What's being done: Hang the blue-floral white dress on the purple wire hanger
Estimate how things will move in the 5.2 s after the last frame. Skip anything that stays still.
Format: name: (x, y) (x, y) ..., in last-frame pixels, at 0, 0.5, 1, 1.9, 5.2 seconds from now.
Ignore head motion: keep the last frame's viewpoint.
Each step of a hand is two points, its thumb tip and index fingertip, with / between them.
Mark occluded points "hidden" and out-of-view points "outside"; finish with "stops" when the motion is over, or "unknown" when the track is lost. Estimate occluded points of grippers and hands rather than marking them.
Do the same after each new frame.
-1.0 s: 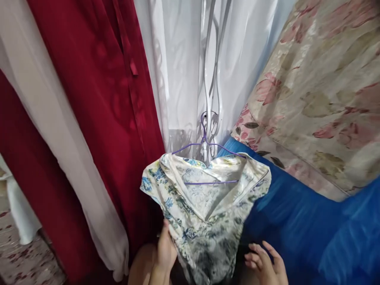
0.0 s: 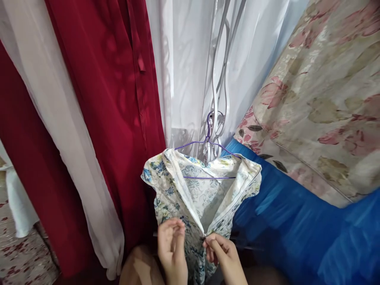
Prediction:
blue-floral white dress: (199, 214) (200, 210) (198, 203) (207, 202) (208, 211)
left hand: (182, 228)/(175, 221) (205, 243)/(203, 229) (213, 248)/(215, 253) (211, 164)/(213, 167) (153, 192)/(153, 192)
right hand: (207, 234)/(203, 250) (202, 238)/(199, 257) (217, 163)/(212, 171) (213, 173)/(212, 185) (243, 159)/(233, 156)

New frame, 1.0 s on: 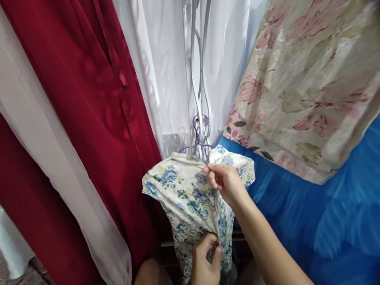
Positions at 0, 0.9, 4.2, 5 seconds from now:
blue-floral white dress: (199, 206) (206, 204) (209, 212) (205, 194)
left hand: (220, 247)/(222, 252) (204, 166)/(206, 169) (153, 202)/(153, 202) (159, 151)/(161, 147)
right hand: (209, 164)/(206, 172) (208, 174)/(208, 186) (233, 156)/(224, 155) (229, 157)/(224, 160)

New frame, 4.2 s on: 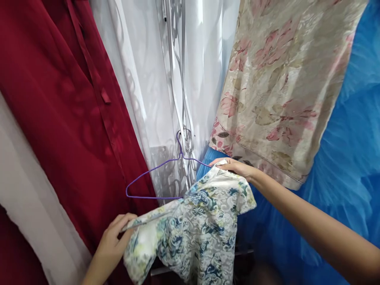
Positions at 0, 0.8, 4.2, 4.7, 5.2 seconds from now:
blue-floral white dress: (196, 230) (192, 210) (197, 224) (199, 227) (203, 230)
left hand: (137, 225)/(138, 224) (144, 167)/(147, 162) unknown
right hand: (217, 169)/(209, 167) (212, 170)/(209, 172) (217, 262)/(224, 276) (218, 266)/(224, 280) (219, 271)/outside

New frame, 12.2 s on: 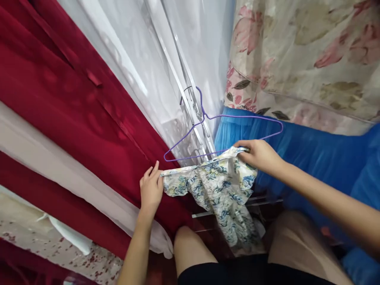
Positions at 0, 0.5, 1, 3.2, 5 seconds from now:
blue-floral white dress: (220, 190) (210, 192) (213, 195) (208, 197) (213, 191)
left hand: (162, 176)/(167, 173) (155, 155)/(158, 150) (150, 163)/(148, 157) unknown
right hand: (240, 153)/(232, 151) (242, 164)/(235, 165) (242, 168)/(236, 171) (241, 175)/(238, 179) unknown

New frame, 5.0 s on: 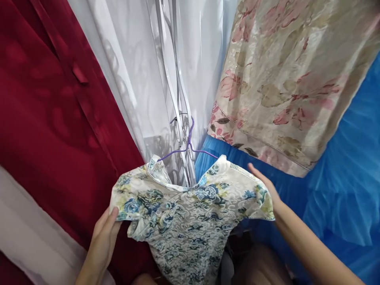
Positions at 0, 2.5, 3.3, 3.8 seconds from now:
blue-floral white dress: (191, 222) (187, 230) (192, 222) (190, 223)
left hand: (119, 202)/(124, 196) (165, 253)/(159, 248) (210, 264)/(213, 268) (207, 283)/outside

